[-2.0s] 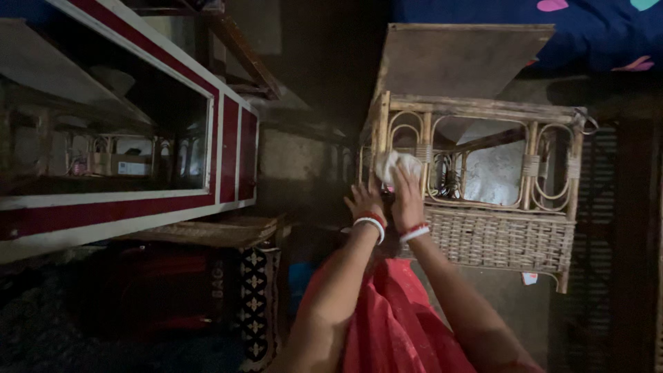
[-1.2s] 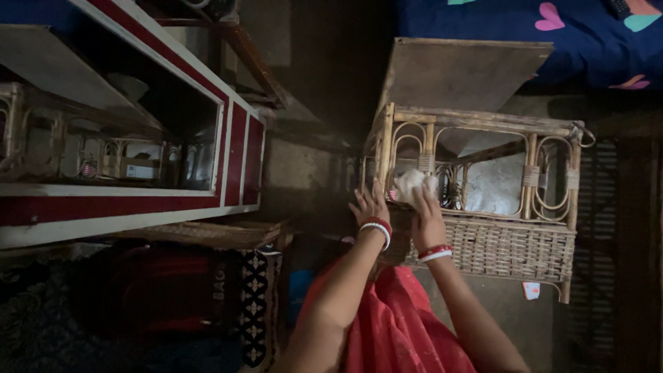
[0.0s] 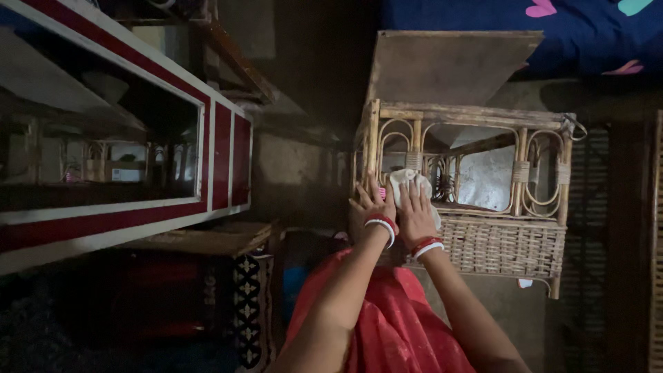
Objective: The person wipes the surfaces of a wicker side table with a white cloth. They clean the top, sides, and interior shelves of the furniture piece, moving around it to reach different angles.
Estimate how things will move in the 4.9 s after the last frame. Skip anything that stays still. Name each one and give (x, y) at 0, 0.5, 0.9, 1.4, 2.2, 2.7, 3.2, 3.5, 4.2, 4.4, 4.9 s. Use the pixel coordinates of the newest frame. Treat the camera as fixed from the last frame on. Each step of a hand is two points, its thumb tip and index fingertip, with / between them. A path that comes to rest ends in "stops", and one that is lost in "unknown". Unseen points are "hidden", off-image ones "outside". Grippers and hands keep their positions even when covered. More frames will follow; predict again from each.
white cloth: (412, 195) (417, 118) (412, 167) (391, 193) (388, 193) (417, 165) (384, 137) (379, 127) (404, 127) (389, 128) (376, 165)
left hand: (393, 226)/(386, 180) (406, 239)/(386, 173) (396, 228)/(385, 171) (381, 218)/(367, 178) (375, 232)/(361, 184) (385, 233)/(369, 174) (392, 236)/(366, 177) (387, 235)/(366, 179) (390, 235)/(364, 177) (391, 236)/(366, 176) (388, 229)/(371, 177)
right hand: (400, 209)/(404, 182) (402, 144)/(411, 113) (400, 187)/(408, 160) (375, 208)/(377, 184) (380, 213)/(376, 185) (401, 180)/(418, 155) (385, 155)/(373, 133) (367, 145)/(371, 116) (380, 141)/(404, 118) (383, 145)/(380, 117) (365, 178)/(363, 158)

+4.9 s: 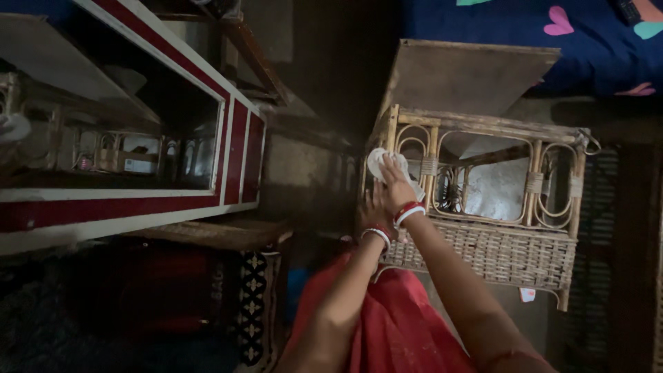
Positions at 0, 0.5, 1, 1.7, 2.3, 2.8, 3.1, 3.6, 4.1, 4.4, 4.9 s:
white cloth: (392, 171) (424, 214) (521, 228) (528, 212) (538, 149) (535, 191) (537, 205) (530, 174) (538, 145) (534, 174) (562, 125)
left hand: (399, 234)/(385, 183) (403, 239)/(380, 191) (450, 258)/(444, 193) (478, 255)/(455, 191) (480, 254)/(456, 191) (515, 261)/(502, 193) (519, 267)/(514, 213) (519, 270)/(512, 209) (526, 269)/(518, 204) (523, 262)/(519, 203) (530, 271)/(520, 205)
right hand: (379, 183)/(379, 163) (411, 233)/(404, 210) (512, 241)/(506, 218) (527, 241)/(530, 215) (536, 166)/(554, 144) (544, 221)/(538, 195) (571, 230)/(565, 214) (546, 186)/(550, 170) (546, 162)/(547, 144) (549, 189)/(546, 173) (577, 136)/(582, 122)

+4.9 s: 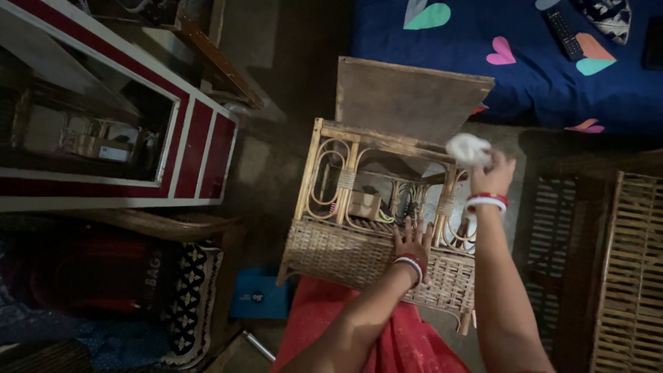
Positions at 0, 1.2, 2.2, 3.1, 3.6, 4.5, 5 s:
white cloth: (469, 151) (473, 220) (467, 162) (501, 172) (499, 199) (468, 226) (477, 238)
left hand: (429, 285)/(429, 222) (419, 279)/(427, 226) (430, 285)/(430, 222) (434, 286)/(433, 222) (430, 283)/(432, 223) (427, 275)/(433, 224) (428, 271)/(432, 219)
right hand: (481, 163)/(486, 150) (477, 238)/(488, 223) (466, 186)/(465, 169) (501, 189)/(500, 177) (492, 225)/(498, 202) (459, 246)/(471, 227) (462, 239)/(462, 228)

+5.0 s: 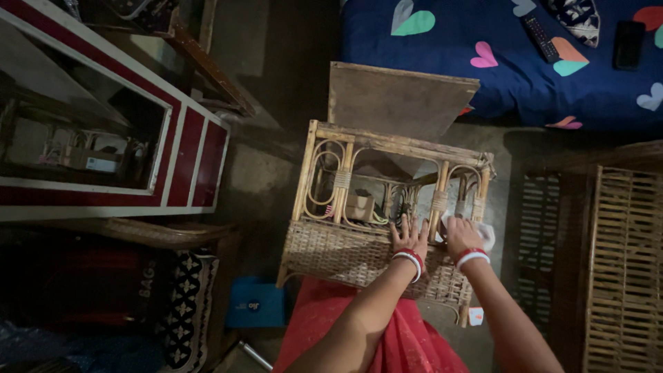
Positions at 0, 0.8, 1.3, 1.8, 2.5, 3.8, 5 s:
white cloth: (469, 231) (475, 246) (444, 239) (432, 247) (410, 245) (397, 242) (427, 250)
left hand: (423, 267)/(424, 215) (424, 281)/(423, 219) (420, 276)/(421, 220) (404, 272)/(398, 223) (350, 281)/(352, 216) stops
right hand: (454, 233)/(454, 223) (474, 261)/(465, 245) (440, 262)/(434, 245) (433, 269)/(426, 251) (402, 255)/(399, 232) (391, 252)/(383, 232) (418, 257)/(410, 236)

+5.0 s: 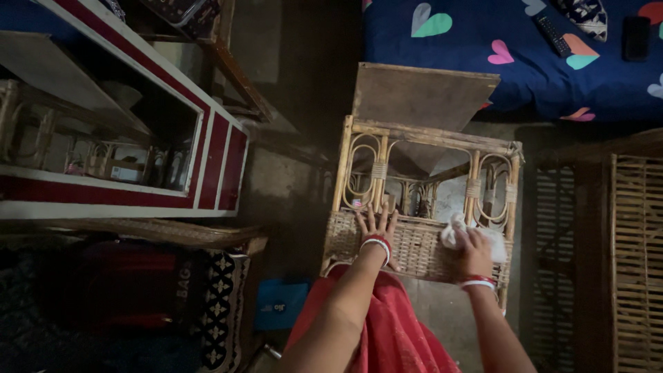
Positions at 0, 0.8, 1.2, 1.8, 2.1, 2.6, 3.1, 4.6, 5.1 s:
white cloth: (472, 238) (471, 236) (426, 229) (492, 241) (421, 229) (482, 238) (444, 233) (487, 235) (421, 228)
right hand: (463, 246)/(454, 226) (466, 246)/(460, 224) (421, 241)/(412, 221) (481, 247)/(479, 226) (413, 241)/(404, 224) (475, 249)/(471, 227) (438, 243)/(430, 224) (482, 243)/(474, 224) (411, 238)/(403, 221)

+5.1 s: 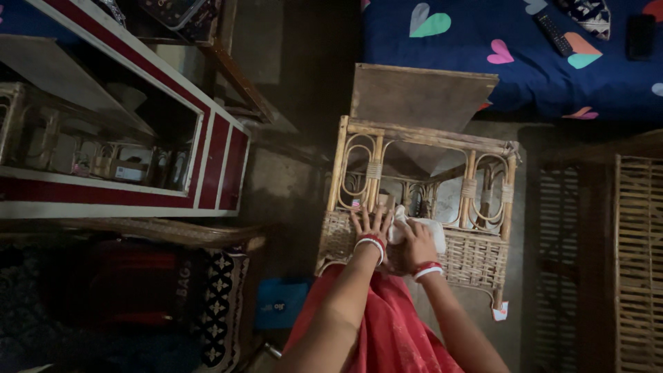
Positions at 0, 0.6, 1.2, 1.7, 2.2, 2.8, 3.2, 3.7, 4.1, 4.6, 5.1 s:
white cloth: (416, 230) (477, 242) (428, 230) (485, 242) (417, 229) (478, 241) (416, 228) (488, 241) (468, 241) (429, 231) (478, 242)
right hand: (407, 240)/(399, 223) (462, 249)/(459, 229) (421, 241)/(413, 224) (471, 248)/(468, 230) (408, 238)/(399, 222) (465, 249)/(463, 228) (404, 234)/(396, 219) (478, 249)/(472, 229) (452, 244)/(451, 228) (421, 241)/(412, 223) (463, 246)/(461, 229)

